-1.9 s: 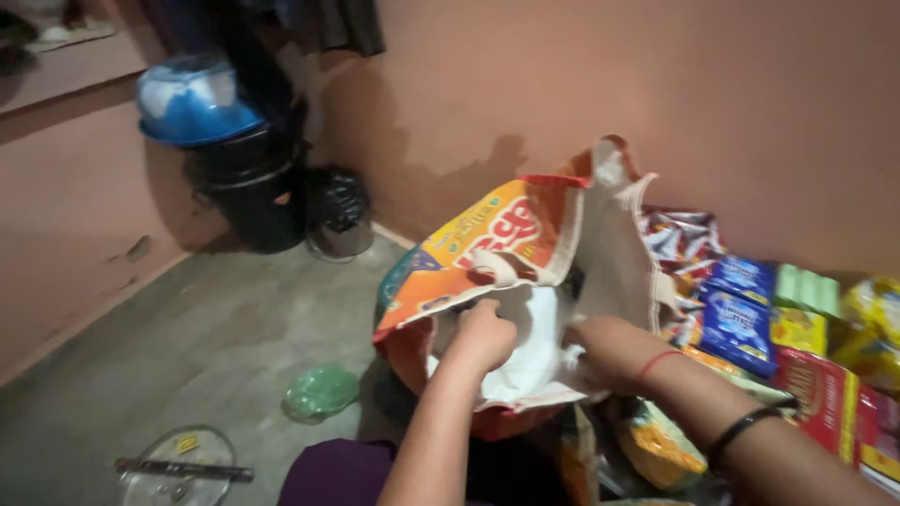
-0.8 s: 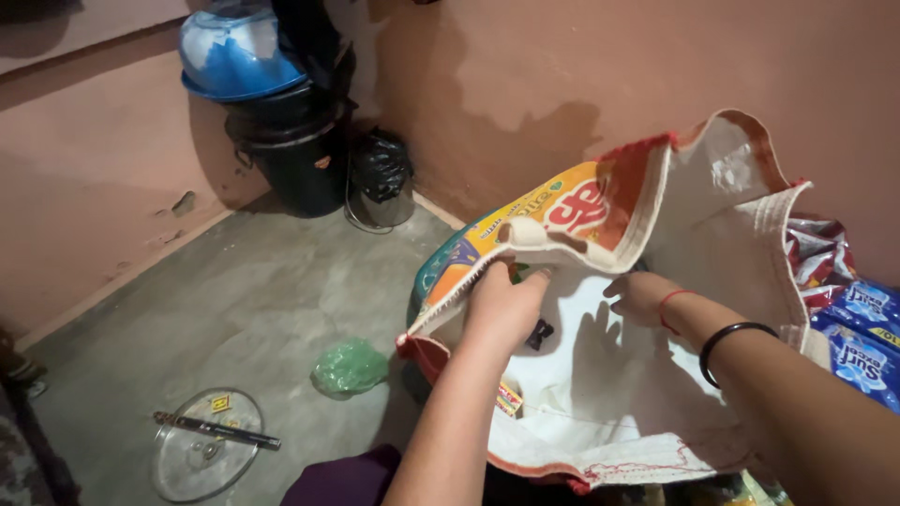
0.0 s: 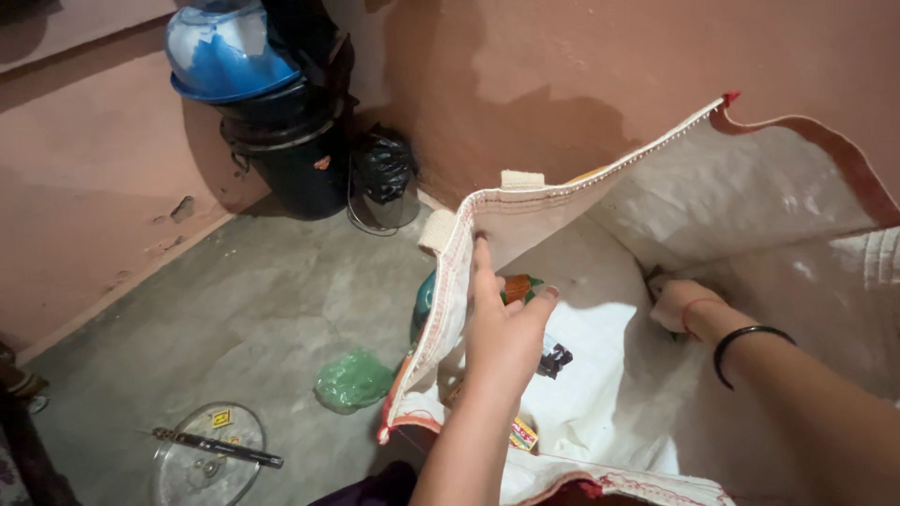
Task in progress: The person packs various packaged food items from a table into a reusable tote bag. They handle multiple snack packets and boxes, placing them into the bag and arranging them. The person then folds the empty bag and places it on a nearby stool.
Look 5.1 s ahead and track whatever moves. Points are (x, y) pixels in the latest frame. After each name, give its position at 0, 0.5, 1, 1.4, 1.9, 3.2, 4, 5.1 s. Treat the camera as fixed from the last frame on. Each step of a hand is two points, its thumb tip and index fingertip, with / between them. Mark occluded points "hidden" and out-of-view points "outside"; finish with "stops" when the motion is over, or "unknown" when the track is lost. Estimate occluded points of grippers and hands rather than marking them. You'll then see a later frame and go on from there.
orange and yellow tote bag: (633, 323) (634, 320) (609, 319) (547, 269) stops
dark brown biscuit packet: (655, 282) (657, 288) (662, 273) outside outside hidden outside outside
left hand: (552, 292)/(477, 239) (551, 298)/(479, 242) (591, 302)/(535, 268) (814, 291)/(781, 307) outside outside outside outside
right hand: (659, 311)/(656, 302) (645, 322)/(640, 300) (678, 272)/(666, 264) outside unknown

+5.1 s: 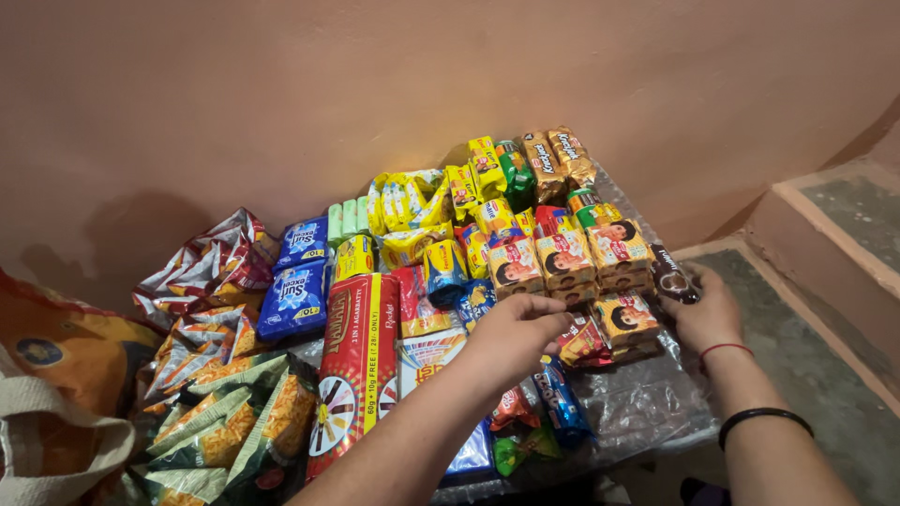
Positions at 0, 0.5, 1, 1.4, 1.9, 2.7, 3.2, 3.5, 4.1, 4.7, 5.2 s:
orange and yellow tote bag: (67, 394) (67, 394) (67, 394) (67, 394) (67, 394) (119, 396) (129, 395) (139, 407) (47, 426) stops
dark brown biscuit packet: outside outside outside outside outside outside outside outside outside (408, 291) (735, 304)
left hand: (569, 317)/(564, 310) (560, 309)/(560, 305) (402, 302)/(422, 285) (39, 357)/(88, 327) outside outside outside outside outside (348, 307)/(338, 301) (575, 335)/(560, 323)
right hand: (663, 299)/(688, 266) (688, 288)/(717, 258) (532, 262)/(539, 225) (133, 360)/(124, 313) outside outside outside outside outside (441, 327)/(452, 290) (736, 330)/(740, 325)

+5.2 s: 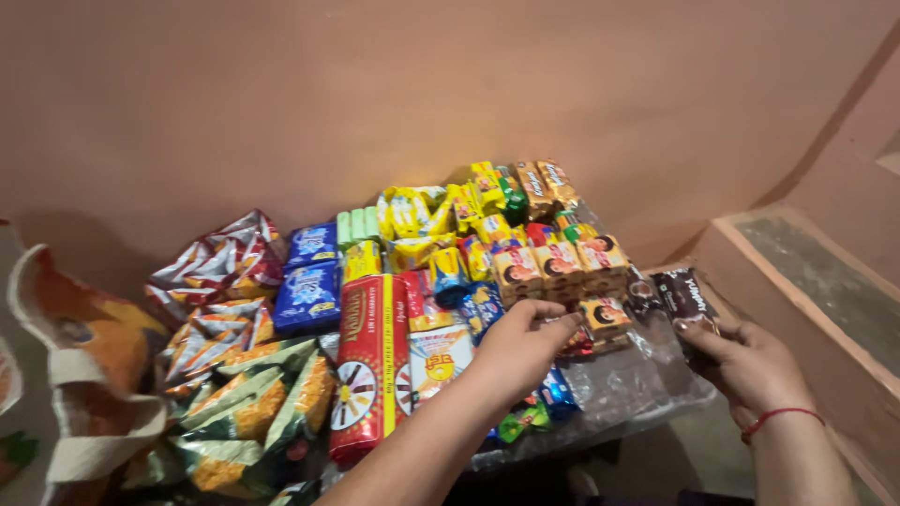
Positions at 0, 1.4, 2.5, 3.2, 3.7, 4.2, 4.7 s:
dark brown biscuit packet: (688, 306) (649, 343) (601, 357) stops
left hand: (574, 321)/(558, 315) (559, 337)/(552, 338) (527, 326)/(528, 330) (522, 328)/(525, 332) (524, 330)/(527, 333) (476, 309)/(484, 311) (154, 312)/(173, 295)
right hand: (688, 327)/(690, 325) (649, 353)/(674, 352) (587, 352)/(588, 365) (620, 362)/(617, 364) (610, 361)/(610, 359) (610, 306)/(612, 310) (277, 313)/(282, 316)

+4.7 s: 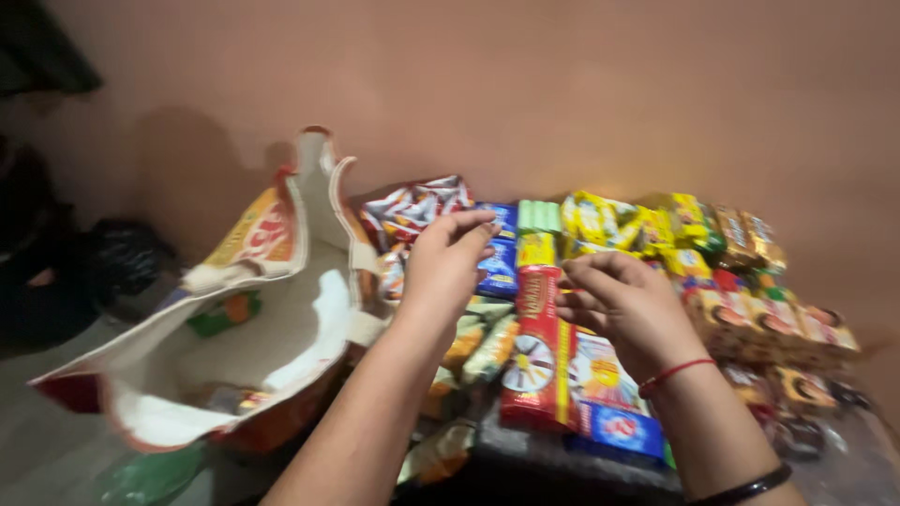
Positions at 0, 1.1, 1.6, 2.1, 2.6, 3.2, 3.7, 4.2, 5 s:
orange and yellow tote bag: (239, 309) (353, 279) (333, 277) (292, 293) (265, 288) (276, 285) (449, 277) stops
green and orange biscuit packet: (225, 312) (225, 312) (225, 312) (250, 321) (249, 314) (246, 302) (302, 249) (504, 219) outside
left hand: (486, 233)/(489, 225) (225, 274)/(242, 263) (163, 277)/(195, 263) (180, 326)/(174, 292) (184, 318)/(182, 287) (234, 296)/(247, 284) (311, 246)/(317, 240) (476, 239)/(478, 241) (790, 358)/(769, 344)
right hand: (580, 266)/(573, 271) (397, 348)/(407, 328) (374, 328)/(360, 321) (277, 331)/(261, 317) (272, 345)/(275, 325) (290, 312)/(307, 296) (342, 273)/(376, 264) (537, 225)/(522, 239) outside

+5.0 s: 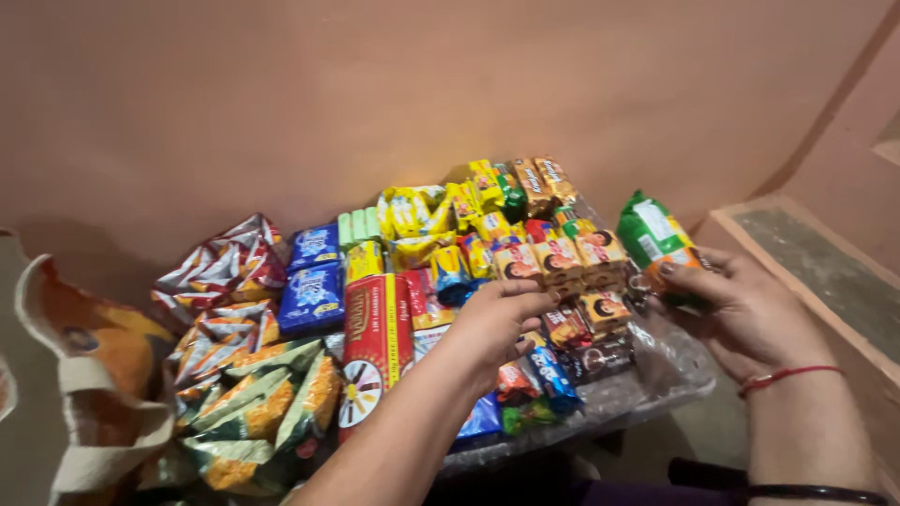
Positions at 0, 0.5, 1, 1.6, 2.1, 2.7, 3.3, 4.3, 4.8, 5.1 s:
orange and yellow tote bag: (77, 387) (77, 387) (77, 387) (77, 387) (77, 387) (77, 387) (49, 447) outside outside outside
green and orange biscuit packet: (661, 250) (682, 327) (654, 328) (650, 323) (649, 330) (597, 381) hidden hidden hidden hidden
left hand: (553, 300)/(545, 289) (572, 308)/(568, 299) (574, 315)/(574, 308) (565, 316)/(564, 308) (561, 317)/(562, 307) (356, 298)/(363, 272) outside outside outside outside
right hand: (677, 266)/(665, 259) (678, 353)/(704, 348) (642, 355)/(674, 347) (638, 351)/(678, 337) (651, 340)/(695, 324) (402, 306)/(425, 272) (106, 392)/(147, 324) outside (84, 236)/(80, 219) (55, 253)/(51, 227)

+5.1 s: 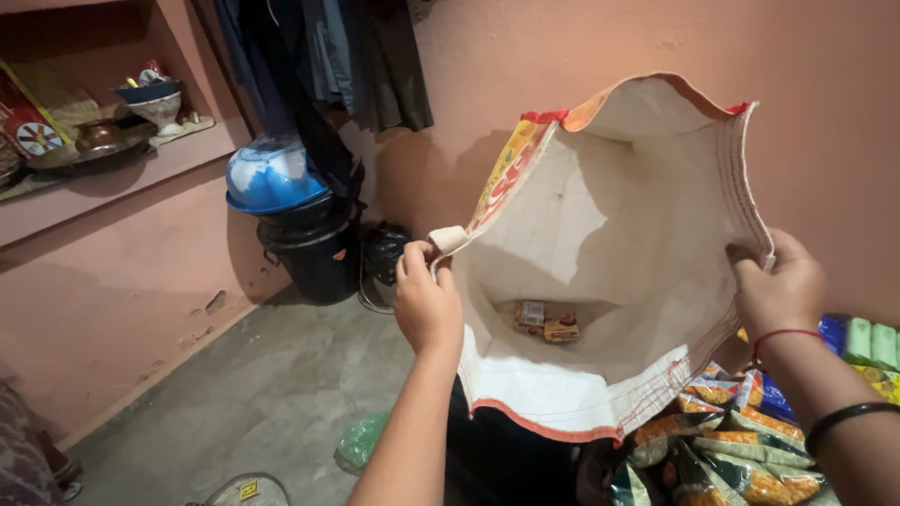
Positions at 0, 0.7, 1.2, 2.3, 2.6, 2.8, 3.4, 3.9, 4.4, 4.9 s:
orange and yellow tote bag: (605, 260) (600, 280) (560, 283) (514, 279) (514, 286) (523, 283) (588, 296) (637, 306) (705, 317) (756, 339)
small yellow and red box pack: (547, 322) (547, 322) (547, 322) (531, 344) (523, 341) (523, 336) (629, 375) (722, 402) (831, 432) outside
left hand: (443, 262)/(430, 253) (484, 280)/(478, 250) (446, 269)/(456, 205) (451, 286)/(462, 225) (453, 285)/(462, 226) (459, 292)/(472, 229) (552, 364)/(579, 302) (640, 385)/(575, 294) (760, 417)/(788, 298) (859, 484)/outside
right hand: (734, 253)/(745, 230) (734, 251)/(746, 185) (574, 300)/(557, 283) (541, 359)/(534, 347) (528, 359)/(536, 343) (531, 354)/(544, 343) (634, 405)/(650, 367) (733, 441)/(795, 425) (823, 455)/(837, 374) outside

